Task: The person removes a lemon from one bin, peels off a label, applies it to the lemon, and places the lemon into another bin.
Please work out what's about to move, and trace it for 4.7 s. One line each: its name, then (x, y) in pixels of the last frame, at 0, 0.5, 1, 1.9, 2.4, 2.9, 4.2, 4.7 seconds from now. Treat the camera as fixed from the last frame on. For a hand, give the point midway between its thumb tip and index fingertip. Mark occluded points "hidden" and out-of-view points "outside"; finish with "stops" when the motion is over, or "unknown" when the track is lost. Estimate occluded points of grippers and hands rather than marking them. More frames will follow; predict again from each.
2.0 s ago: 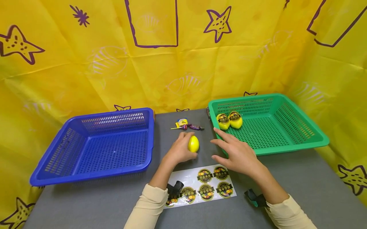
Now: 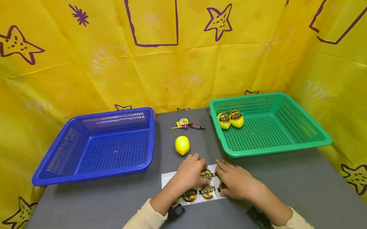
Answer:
yellow lemon: (182, 145) (182, 145) (182, 145) (182, 146) (182, 148) (184, 147) (191, 144) (234, 124)
round black and gold sticker label: (206, 175) (208, 176) (197, 157) (181, 140) (180, 140) (183, 143) (194, 145) (237, 121)
left hand: (205, 179) (205, 180) (196, 155) (179, 136) (178, 137) (179, 139) (182, 141) (186, 145)
right hand: (217, 183) (217, 183) (216, 183) (186, 140) (178, 138) (180, 138) (187, 144) (228, 120)

